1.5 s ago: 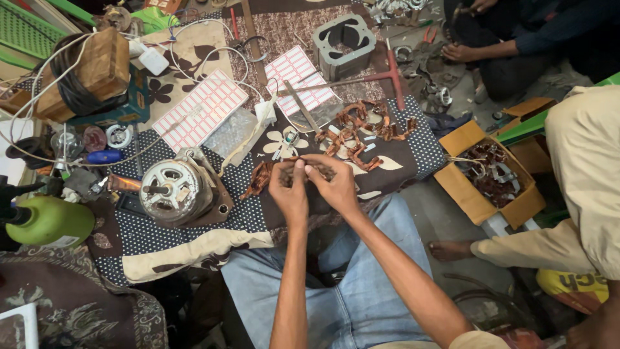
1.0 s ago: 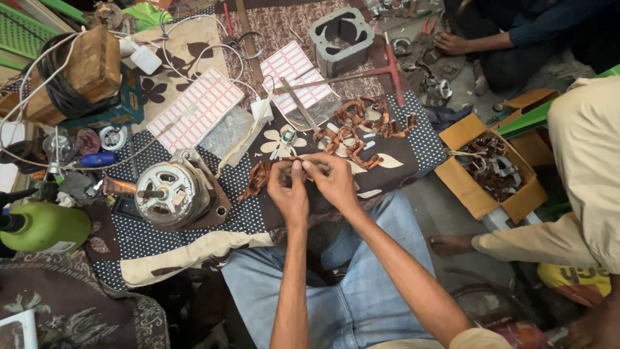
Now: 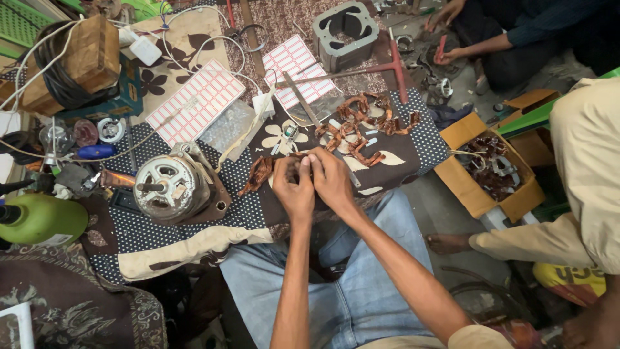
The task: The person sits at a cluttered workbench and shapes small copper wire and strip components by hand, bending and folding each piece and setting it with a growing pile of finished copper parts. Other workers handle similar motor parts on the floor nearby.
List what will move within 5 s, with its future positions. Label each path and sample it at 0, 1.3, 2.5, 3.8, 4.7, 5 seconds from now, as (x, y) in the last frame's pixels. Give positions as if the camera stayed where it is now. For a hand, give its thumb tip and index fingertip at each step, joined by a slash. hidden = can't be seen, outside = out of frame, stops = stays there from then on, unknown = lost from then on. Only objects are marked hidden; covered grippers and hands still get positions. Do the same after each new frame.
copper wire coil piece: (297, 159) (288, 159) (276, 146) (251, 156) stops
left hand: (305, 159)/(301, 163) (292, 160)/(294, 155) (278, 160)/(266, 144) (303, 171)/(294, 165) stops
right hand: (312, 156)/(311, 157) (302, 168)/(299, 156) (308, 160)/(313, 132) (385, 127)/(379, 121) (351, 165)/(366, 141) (368, 143)/(376, 127)

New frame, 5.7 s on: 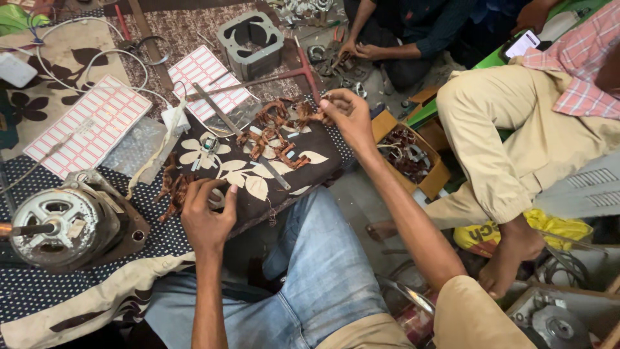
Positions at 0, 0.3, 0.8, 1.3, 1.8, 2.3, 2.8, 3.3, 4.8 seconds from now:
copper wire coil piece with string: (318, 115) (303, 115) (309, 123) (279, 132) (218, 169) (217, 183) (217, 187) (217, 189) (212, 194)
left hand: (234, 187)/(223, 183) (232, 185)/(222, 181) (234, 186)/(222, 183) (233, 184)/(222, 181) (224, 181)/(200, 167) (226, 187)/(216, 178) (224, 188)/(215, 188) (224, 188)/(213, 189) (218, 185)/(209, 203)
right hand: (324, 104)/(324, 100) (295, 116)/(299, 105) (319, 129)/(309, 116) (276, 135)/(279, 129) (224, 162)/(223, 158) (224, 176)/(222, 172) (219, 178)/(228, 177) (219, 181)/(227, 179) (224, 183)/(229, 181)

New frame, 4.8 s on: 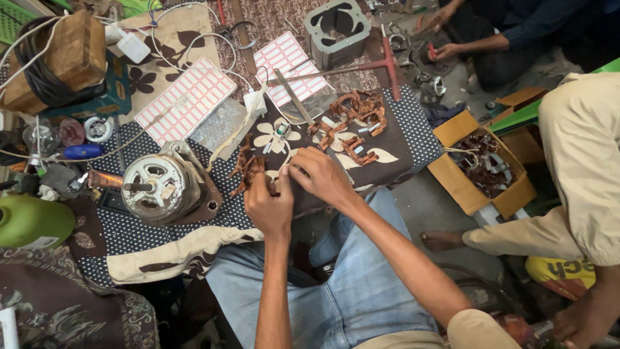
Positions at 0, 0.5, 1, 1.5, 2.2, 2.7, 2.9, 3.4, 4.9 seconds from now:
left hand: (283, 170)/(273, 185) (274, 171)/(272, 179) (273, 173)/(272, 180) (278, 170)/(277, 180) (276, 172)/(275, 179) (289, 174)/(269, 157) (289, 172)/(277, 154) (286, 175)/(276, 169) (288, 177)/(282, 174)
right hand: (290, 169)/(294, 167) (282, 176)/(292, 170) (280, 194)/(291, 177) (286, 172)/(281, 167) (285, 176)/(284, 168) (289, 166)/(288, 161) (288, 168)/(288, 162) (294, 159)/(287, 165) (297, 159)/(296, 157)

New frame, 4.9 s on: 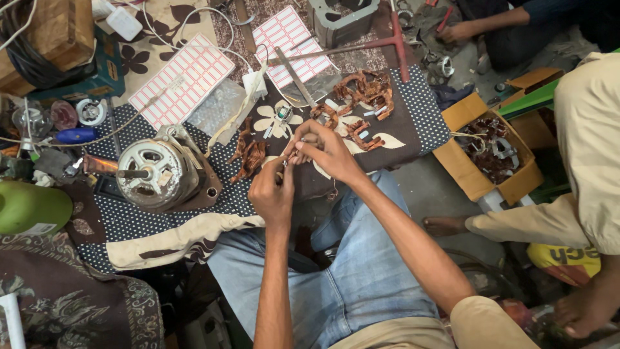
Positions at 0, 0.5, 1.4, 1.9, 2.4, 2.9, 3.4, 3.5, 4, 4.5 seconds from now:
left hand: (289, 163)/(283, 159) (284, 166)/(284, 158) (302, 161)/(286, 165) stops

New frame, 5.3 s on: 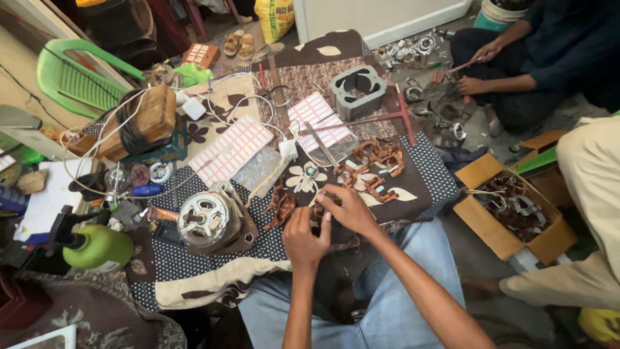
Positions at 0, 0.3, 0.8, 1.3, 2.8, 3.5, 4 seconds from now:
copper wire coil piece with string: (317, 210) (318, 211) (316, 207) (326, 205) stops
right hand: (319, 197)/(321, 197) (319, 198)/(322, 200) (321, 198)/(320, 201) (327, 187)/(327, 203) stops

